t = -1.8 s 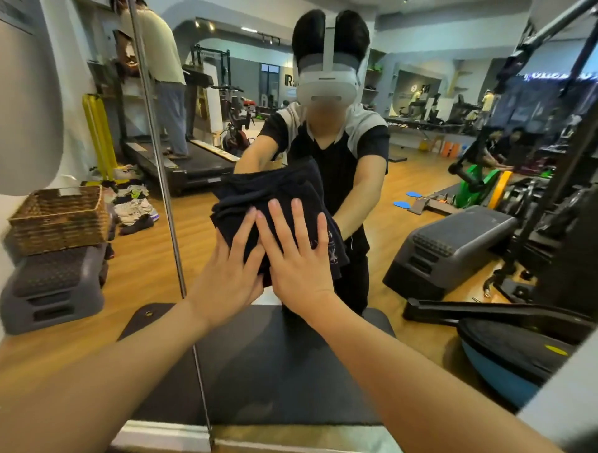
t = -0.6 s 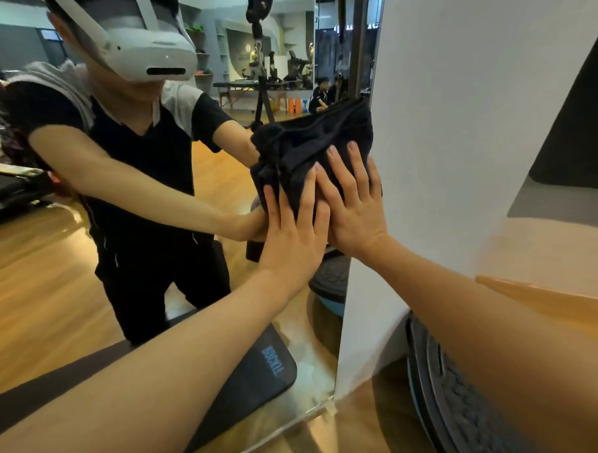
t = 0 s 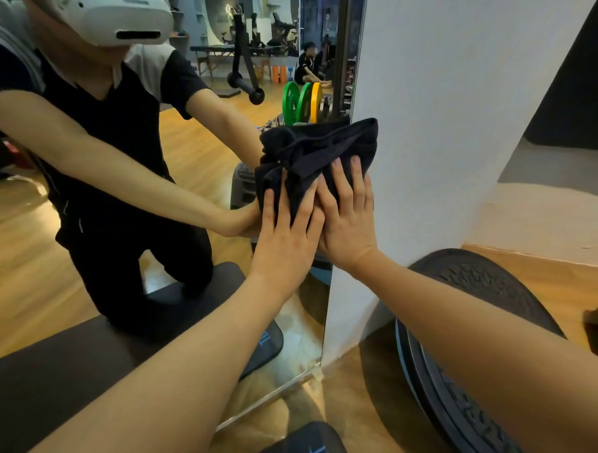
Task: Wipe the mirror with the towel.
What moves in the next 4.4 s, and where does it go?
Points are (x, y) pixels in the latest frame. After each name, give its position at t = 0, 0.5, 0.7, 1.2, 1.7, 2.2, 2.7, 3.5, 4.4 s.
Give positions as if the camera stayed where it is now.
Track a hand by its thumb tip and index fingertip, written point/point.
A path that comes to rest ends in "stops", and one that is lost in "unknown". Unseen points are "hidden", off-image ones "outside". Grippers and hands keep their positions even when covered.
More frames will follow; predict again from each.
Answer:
dark navy towel: (318, 173) (305, 195) (266, 217) (138, 275) outside outside outside (157, 325) (317, 276)
left hand: (306, 224)/(308, 190) (283, 241)/(287, 205) (238, 267)/(244, 223) (80, 342)/(94, 292) outside outside outside (161, 414)/(150, 346) (301, 332)/(310, 293)
right hand: (307, 213)/(322, 173) (293, 237)/(302, 192) (260, 259)/(262, 212) (121, 326)/(107, 273) outside outside outside (176, 345)/(148, 332) (320, 300)/(319, 279)

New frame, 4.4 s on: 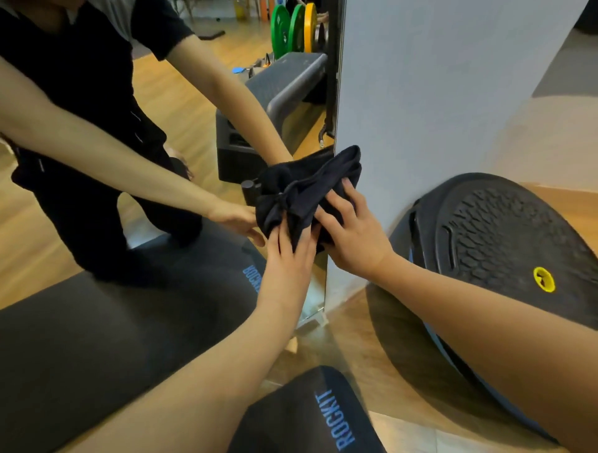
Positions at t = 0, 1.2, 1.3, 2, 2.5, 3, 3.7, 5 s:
dark navy towel: (313, 198) (88, 335) (29, 369) outside outside (149, 360) (306, 272) (295, 319)
left hand: (297, 269)/(305, 217) (36, 440)/(30, 377) outside outside outside (167, 433)/(163, 376) (312, 331)/(319, 292) (281, 351)/(291, 324)
right hand: (319, 229)/(315, 200) (76, 386)/(49, 352) (20, 418)/outside outside outside (181, 373)/(156, 360) (330, 288)/(312, 270) (293, 343)/(299, 309)

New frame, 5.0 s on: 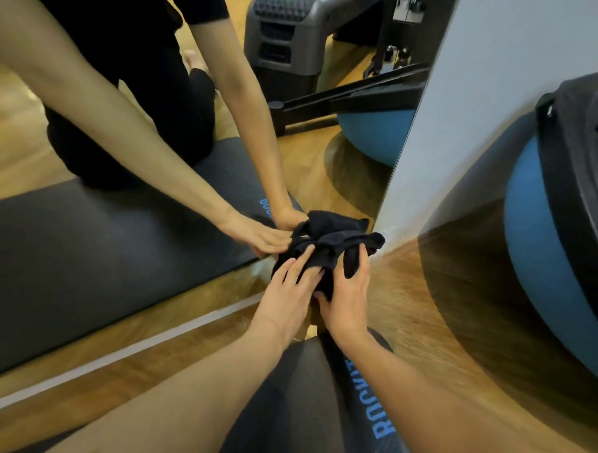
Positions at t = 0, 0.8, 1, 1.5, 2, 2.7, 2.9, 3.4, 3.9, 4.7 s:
dark navy towel: (329, 254) outside (252, 144) (231, 289) outside (87, 317) (118, 340) outside hidden (21, 364)
left hand: (305, 293)/(324, 257) (213, 108)/(222, 21) (214, 241)/(227, 200) (210, 353)/(210, 298) outside (47, 374)/(65, 328) (87, 398)/(93, 350) outside unknown
right hand: (319, 288)/(335, 243) (237, 71)/outside (240, 214)/(246, 164) (233, 311)/(229, 284) unknown

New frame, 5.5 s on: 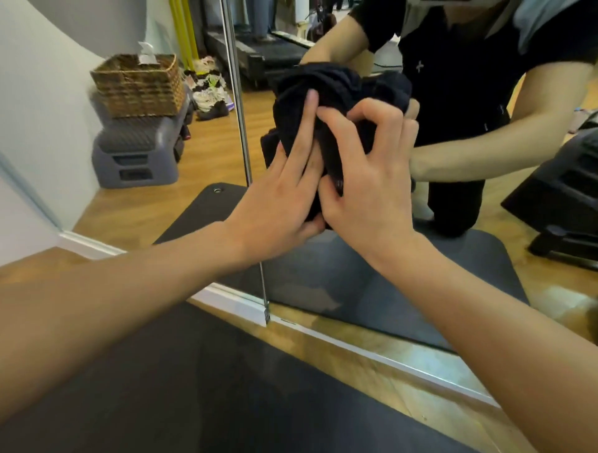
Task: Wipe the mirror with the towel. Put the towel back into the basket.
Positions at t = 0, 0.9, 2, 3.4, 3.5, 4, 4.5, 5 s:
dark navy towel: (336, 126) (298, 305) (505, 405) (179, 189) (129, 127) hidden hidden hidden
left hand: (337, 204)/(323, 125) (281, 341)/(295, 307) outside/(490, 368) (65, 267)/(120, 133) outside/(70, 67) unknown
right hand: (345, 160)/(340, 108) (309, 329)/(299, 303) outside/(506, 385) (235, 225)/(170, 141) (195, 159)/(114, 59) unknown

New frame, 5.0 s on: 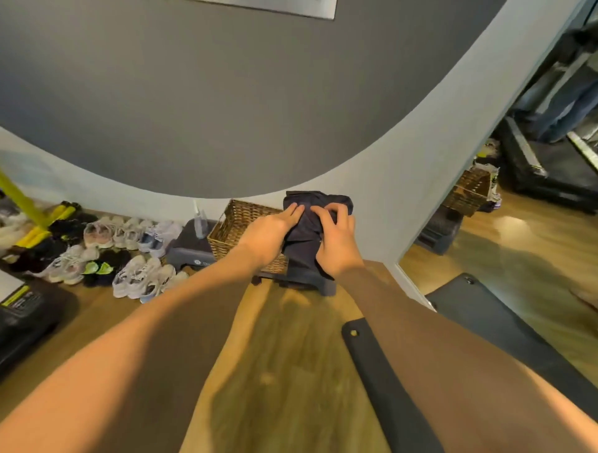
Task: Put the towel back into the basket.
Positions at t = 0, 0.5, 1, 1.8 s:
dark navy towel: (311, 234) (269, 196) (256, 228) (255, 238)
left hand: (273, 239)/(300, 203) (250, 203)/(263, 184) (247, 233)/(252, 219) (247, 247)/(252, 239)
right hand: (324, 244)/(316, 209) (273, 203)/(270, 187) (259, 236)/(262, 222) (256, 251)/(260, 241)

